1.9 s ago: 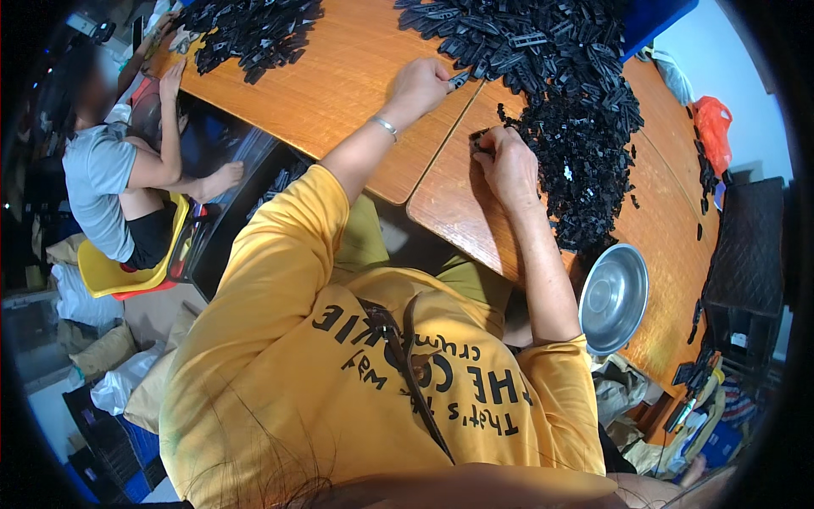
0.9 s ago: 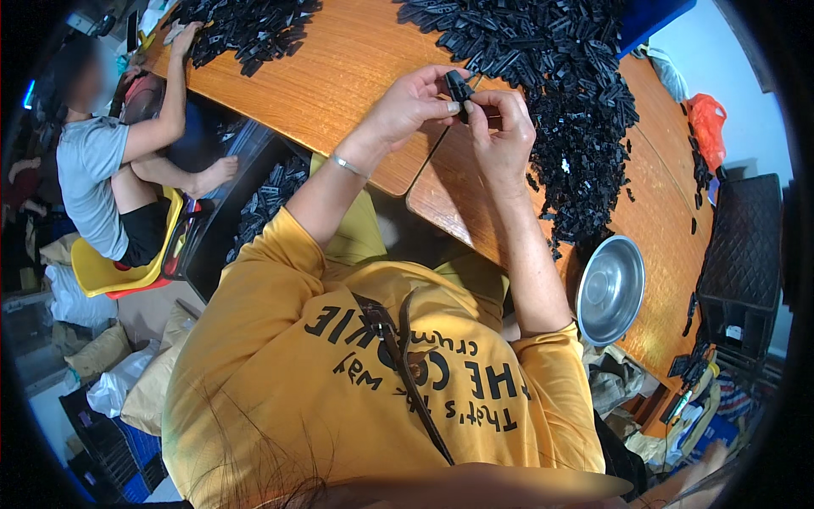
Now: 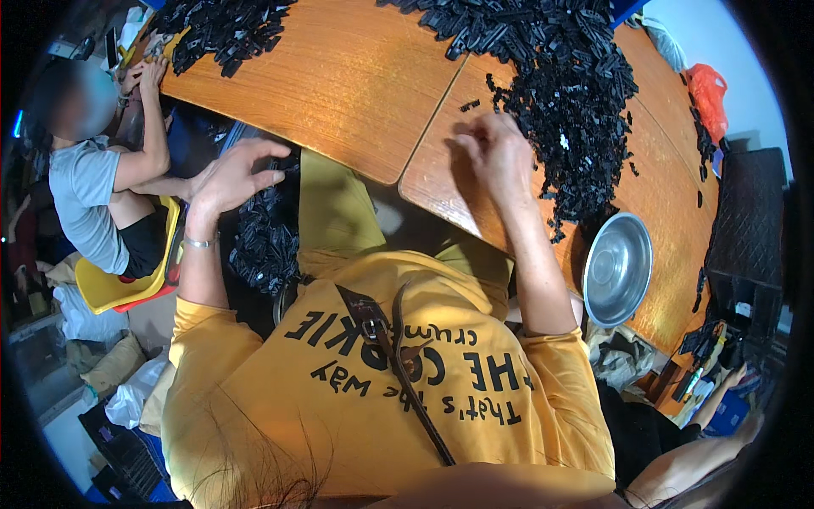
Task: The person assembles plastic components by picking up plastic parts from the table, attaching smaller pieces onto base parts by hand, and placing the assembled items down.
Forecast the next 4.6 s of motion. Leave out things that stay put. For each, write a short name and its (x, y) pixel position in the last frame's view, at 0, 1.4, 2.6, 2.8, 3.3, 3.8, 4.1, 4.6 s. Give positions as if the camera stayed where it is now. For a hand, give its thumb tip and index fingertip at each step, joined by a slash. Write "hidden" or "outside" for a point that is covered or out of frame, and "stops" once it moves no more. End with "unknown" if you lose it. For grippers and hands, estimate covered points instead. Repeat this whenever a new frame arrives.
long black plastic base part: hidden (422, 51) (438, 72) (435, 74) (398, 111) hidden hidden hidden
long black plastic base part: hidden hidden hidden hidden (414, 58) (414, 58) (421, 50) (430, 71)
small black plastic insert: (469, 106) (469, 106) (469, 106) (469, 106) (469, 106) (464, 106) (458, 108) (451, 95)
left hand: (278, 172)/(284, 151) (407, 58)/(419, 50) (429, 81)/(448, 61) (437, 88)/(448, 62) (406, 123)/(413, 116) (301, 144)/(291, 132) (421, 54)/(415, 46) (429, 68)/(430, 72)
right hand: (458, 139)/(469, 132) (440, 83)/(456, 85) (456, 77)/(464, 76) (447, 85)/(457, 83) (392, 141)/(415, 135) (474, 111)/(471, 102) (466, 111)/(466, 105) (452, 105)/(465, 103)

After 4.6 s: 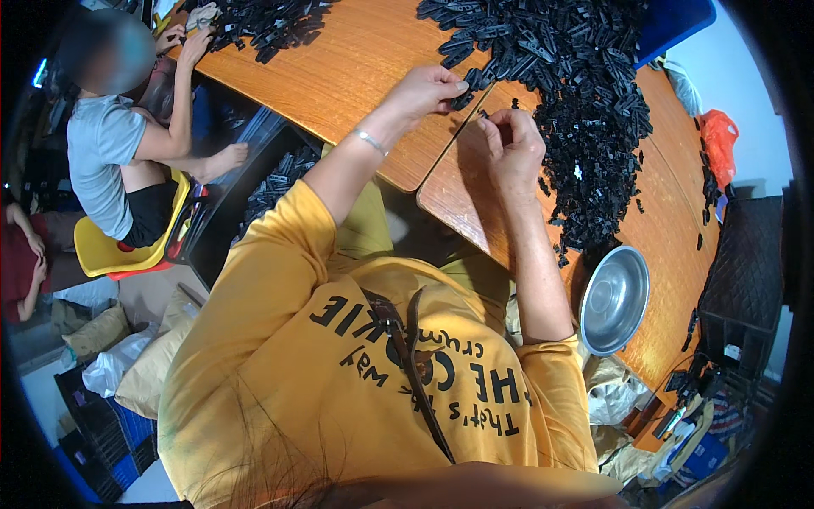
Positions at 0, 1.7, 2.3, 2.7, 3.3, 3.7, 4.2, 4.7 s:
long black plastic base part: hidden (489, 73) (484, 72) (477, 88) (484, 98) (473, 113) (442, 135) hidden
small black plastic insert: hidden hidden (492, 140) (496, 104) (496, 110) hidden hidden hidden
left hand: (464, 86)/(464, 90) (328, 145)/(331, 125) (481, 82)/(478, 67) (471, 96)/(473, 81) (485, 110)/(491, 90) (478, 126)/(491, 111) (437, 147)/(449, 131) (409, 108)/(414, 94)
right hand: (482, 124)/(494, 124) (520, 138)/(527, 135) (494, 147)/(510, 143) (495, 110)/(505, 108) (498, 116)/(507, 113) (494, 127)/(495, 120) (436, 152)/(447, 140) (531, 128)/(527, 118)

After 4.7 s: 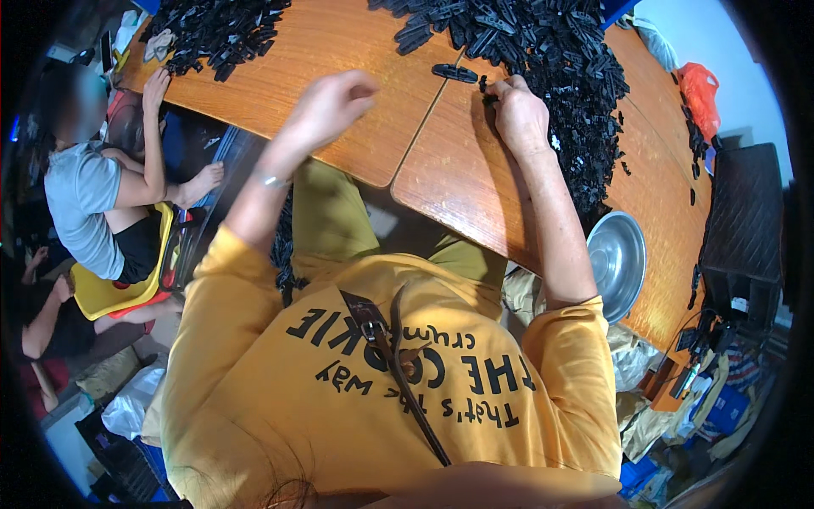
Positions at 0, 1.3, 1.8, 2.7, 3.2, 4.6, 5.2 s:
long black plastic base part: (454, 73) (435, 83) (431, 102) hidden hidden hidden hidden
long black plastic base part: hidden hidden (414, 40) (414, 40) (426, 58) (417, 105) (403, 124)
small black plastic insert: hidden hidden hidden (476, 79) (451, 78) (432, 105) hidden
left hand: (368, 103)/(371, 88) (438, 91)/(442, 73) (434, 109)/(440, 95) (395, 52)/(390, 40) (417, 52)/(418, 55) (421, 89)/(432, 92) (400, 135)/(406, 112)
right hand: (499, 103)/(493, 93) (458, 94)/(464, 91) (445, 114)/(451, 103) (485, 85)/(489, 81) (447, 85)/(463, 85) (449, 109)/(446, 102) (404, 139)/(416, 126)

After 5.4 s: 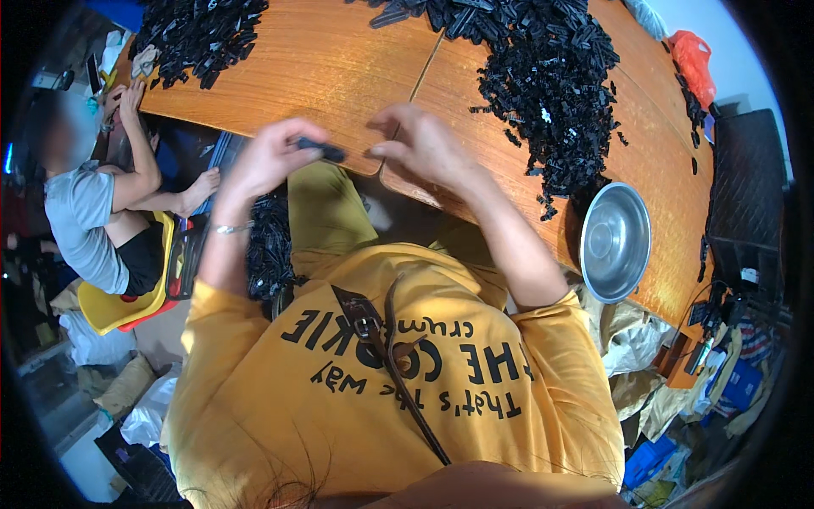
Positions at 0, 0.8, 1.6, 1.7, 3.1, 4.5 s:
long black plastic base part: hidden (463, 23) (439, 42) (441, 43) hidden hidden
small black plastic insert: hidden (460, 109) (456, 47) (457, 45) hidden hidden
left hand: (314, 158)/(320, 138) (462, 32)/(453, 20) (426, 45)/(437, 37) (429, 46)/(440, 35) (279, 167)/(282, 150) (442, 73)/(450, 64)
right hand: (381, 143)/(387, 127) (467, 115)/(473, 111) (459, 59)/(469, 56) (459, 58)/(469, 55) (439, 104)/(450, 100) (464, 83)/(470, 68)

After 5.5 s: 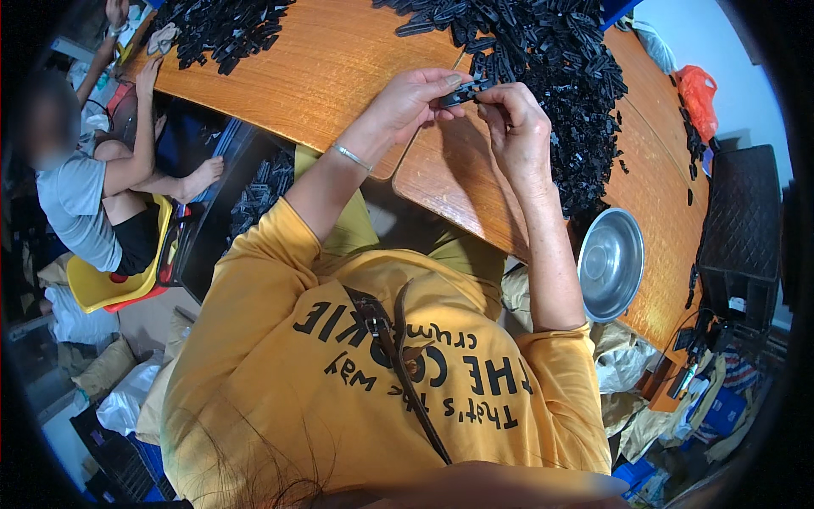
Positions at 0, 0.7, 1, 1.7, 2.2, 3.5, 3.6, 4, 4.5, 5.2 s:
long black plastic base part: (462, 94) (451, 112) (443, 118) hidden hidden hidden hidden hidden hidden hidden
long black plastic base part: hidden (478, 68) (478, 68) (478, 68) (472, 67) (459, 91) (460, 93) (459, 90) (443, 94) hidden
small black plastic insert: hidden hidden hidden (483, 114) (483, 114) (472, 92) (474, 88) hidden hidden hidden
left hand: (454, 79)/(469, 81) (456, 92)/(463, 104) (444, 127)/(453, 110) (426, 82)/(418, 71) (464, 70)/(453, 59) (454, 96)/(468, 77) (454, 95)/(463, 78) (455, 95)/(460, 77) (446, 106)/(449, 82) (384, 72)/(382, 56)
right hand: (487, 106)/(485, 96) (478, 118)/(474, 109) (445, 137)/(459, 127) (490, 124)/(495, 120) (485, 120)/(493, 115) (476, 99)/(482, 95) (476, 99)/(482, 95) (469, 101)/(474, 98) (432, 116)/(450, 113) (494, 148)/(493, 135)

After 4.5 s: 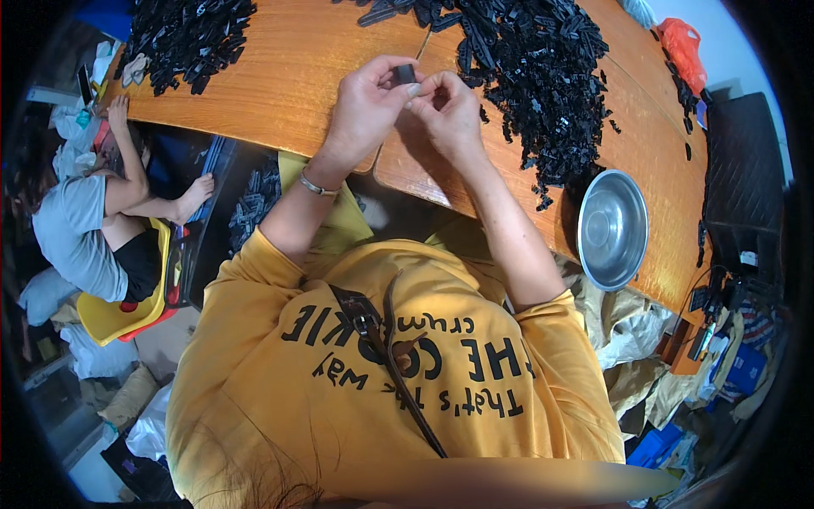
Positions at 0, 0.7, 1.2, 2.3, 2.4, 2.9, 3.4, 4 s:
long black plastic base part: (376, 17) (376, 17) (384, 32) (432, 80) (433, 81) (425, 81) (421, 80) (303, 139)
small black plastic insert: hidden (468, 118) (449, 120) (445, 82) (444, 82) (444, 75) hidden hidden
left hand: (413, 88)/(414, 63) (349, 65)/(345, 50) (382, 39)/(375, 32) (422, 77)/(427, 69) (419, 76)/(427, 69) (423, 89)/(432, 69) (431, 94)/(434, 71) (310, 141)/(315, 120)
right hand: (403, 101)/(421, 95) (474, 123)/(471, 111) (458, 124)/(458, 117) (450, 84)/(455, 80) (450, 85)/(455, 80) (446, 85)/(453, 84) (430, 102)/(442, 98) (421, 112)/(432, 104)

